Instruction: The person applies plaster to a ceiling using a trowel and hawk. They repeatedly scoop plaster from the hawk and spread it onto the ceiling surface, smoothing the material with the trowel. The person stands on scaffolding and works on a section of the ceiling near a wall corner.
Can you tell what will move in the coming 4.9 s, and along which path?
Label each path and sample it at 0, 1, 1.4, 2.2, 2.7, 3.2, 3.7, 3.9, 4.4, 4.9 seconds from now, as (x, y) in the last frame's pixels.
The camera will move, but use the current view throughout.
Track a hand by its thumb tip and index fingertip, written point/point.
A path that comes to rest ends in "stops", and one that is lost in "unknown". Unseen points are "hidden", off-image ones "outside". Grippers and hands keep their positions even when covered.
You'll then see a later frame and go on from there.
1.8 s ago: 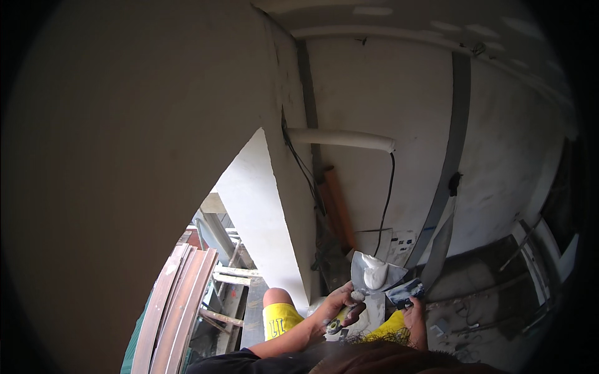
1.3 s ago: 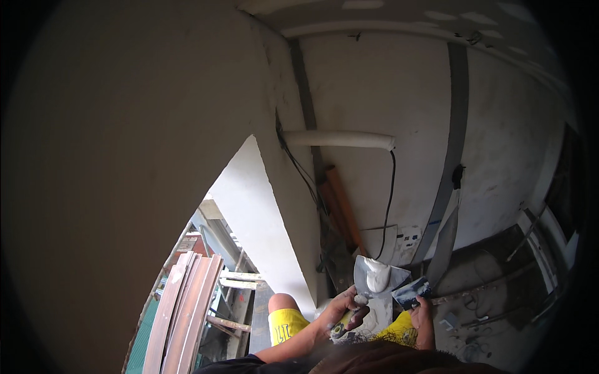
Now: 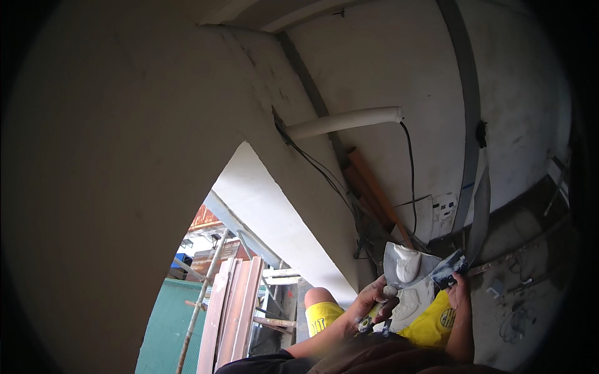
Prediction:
dark rectangular plaster scraper: (448, 270) (448, 269) (450, 269) (451, 268) (450, 269) (449, 266) (447, 266) (448, 265) (447, 266) (434, 250)
right hand: (455, 273)/(455, 267) (455, 273)/(455, 266) (456, 273)/(457, 267) (457, 272)/(456, 266) (456, 272)/(456, 266) (455, 270)/(455, 267) (454, 270)/(452, 269) (455, 267)/(450, 268) (453, 267)/(450, 265) (439, 253)/(443, 247)

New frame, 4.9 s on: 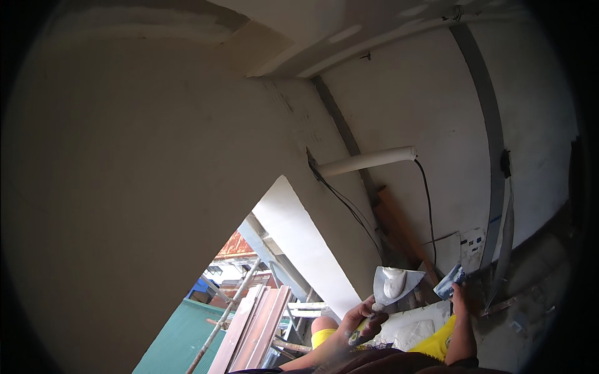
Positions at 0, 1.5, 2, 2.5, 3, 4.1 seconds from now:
dark rectangular plaster scraper: (450, 281) (454, 285) (455, 284) (455, 285) (456, 285) (407, 299)
left hand: (371, 313)/(389, 294) (377, 312)/(397, 292) (376, 311)/(396, 292) (378, 313)/(396, 294) (378, 313)/(397, 294) (390, 303)/(387, 283)
right hand: (454, 284)/(460, 279) (457, 295)/(464, 285) (464, 287)/(462, 285) (465, 288)/(463, 287) (465, 289)/(463, 287) (424, 300)/(417, 292)

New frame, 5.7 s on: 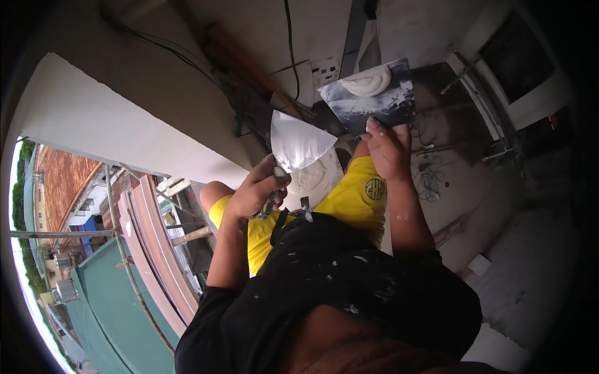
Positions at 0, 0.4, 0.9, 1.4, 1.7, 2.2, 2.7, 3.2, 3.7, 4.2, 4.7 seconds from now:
wide putty knife with yellow-gray handle: (291, 152) (297, 154) (265, 137) (284, 148) (289, 152) (294, 143) (292, 151) (274, 152) (264, 166) (284, 166) (288, 163)
dark rectangular plaster scraper: (369, 97) (336, 135) (337, 127) (333, 124) (336, 127) (340, 125) (336, 129) (347, 137) (343, 142) (300, 163) (311, 158)
left hand: (283, 178)/(290, 163) (293, 185)/(295, 171) (270, 157)/(267, 148) (294, 160)/(291, 154) (293, 160)/(292, 154) (296, 156)/(297, 156) (297, 166)/(292, 165) (285, 170)/(276, 168) (274, 177)/(266, 181) (280, 181)/(279, 166) (274, 177)/(279, 162)
right hand: (376, 122)/(375, 112) (352, 151)/(333, 132) (336, 137)/(343, 129) (361, 128)/(365, 120) (353, 129)/(357, 120) (348, 129)/(351, 119) (339, 134)/(342, 125) (349, 144)/(350, 137) (348, 144)/(345, 139) (310, 160)/(302, 156) (319, 155)/(308, 149)

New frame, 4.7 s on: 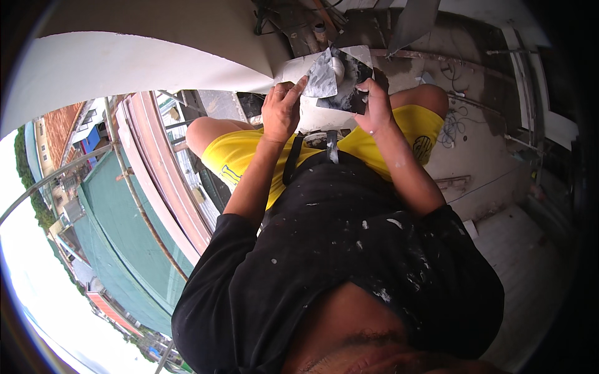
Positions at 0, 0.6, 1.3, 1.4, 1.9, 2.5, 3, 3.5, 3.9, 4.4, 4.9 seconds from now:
wide putty knife with yellow-gray handle: (317, 81) (328, 85) (310, 77) (313, 81) (314, 85) (317, 91) (318, 91) (320, 93) (323, 96) (322, 98) (319, 104)
dark rectangular plaster scraper: (348, 82) (380, 54) (372, 67) (354, 77) (370, 85) (370, 89) (373, 87) (367, 87) (334, 103) (338, 99) (349, 86)
left hand: (297, 96)/(306, 79) (308, 100)/(326, 109) (307, 97)/(313, 101) (311, 98)/(316, 102) (315, 101)/(315, 107) (317, 105)/(317, 111) (318, 103)/(316, 111) (320, 105)/(319, 111) (322, 109)/(320, 116) (322, 114)/(323, 118) (315, 119)/(315, 120)
right hand: (360, 82)/(346, 70) (385, 76)/(381, 65) (389, 88)/(382, 72) (373, 99)/(366, 84) (370, 94)/(368, 90) (373, 95)/(371, 94) (374, 93)/(373, 91) (370, 99)/(372, 100) (342, 117)/(341, 112) (340, 109)/(339, 105) (350, 89)/(349, 89)

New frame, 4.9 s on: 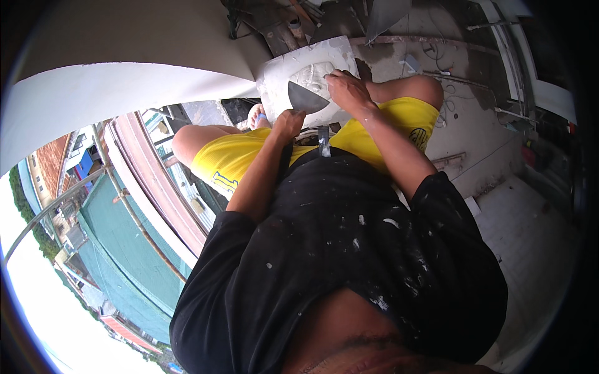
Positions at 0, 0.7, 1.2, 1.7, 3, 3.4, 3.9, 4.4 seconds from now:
wide putty knife with yellow-gray handle: (303, 102) (318, 78) (326, 76) (297, 57) (315, 75) (301, 85) (282, 94) (285, 95)
dark rectangular plaster scraper: (331, 80) (353, 70) (351, 67) (387, 48) (357, 60) (327, 79) (330, 70) (330, 74)
left hand: (300, 117)/(301, 119) (300, 93)/(299, 97) (312, 94)/(298, 92) (300, 79)/(286, 82) (303, 95)/(314, 102) (303, 103)/(308, 107) (284, 111)/(283, 114) (286, 108)/(284, 114)
right hand: (332, 84)/(332, 84) (366, 68)/(354, 68) (362, 70)/(351, 67) (398, 60)/(397, 52) (389, 86)/(381, 71) (347, 97)/(337, 82) (344, 78)/(341, 69) (341, 85)/(338, 77)

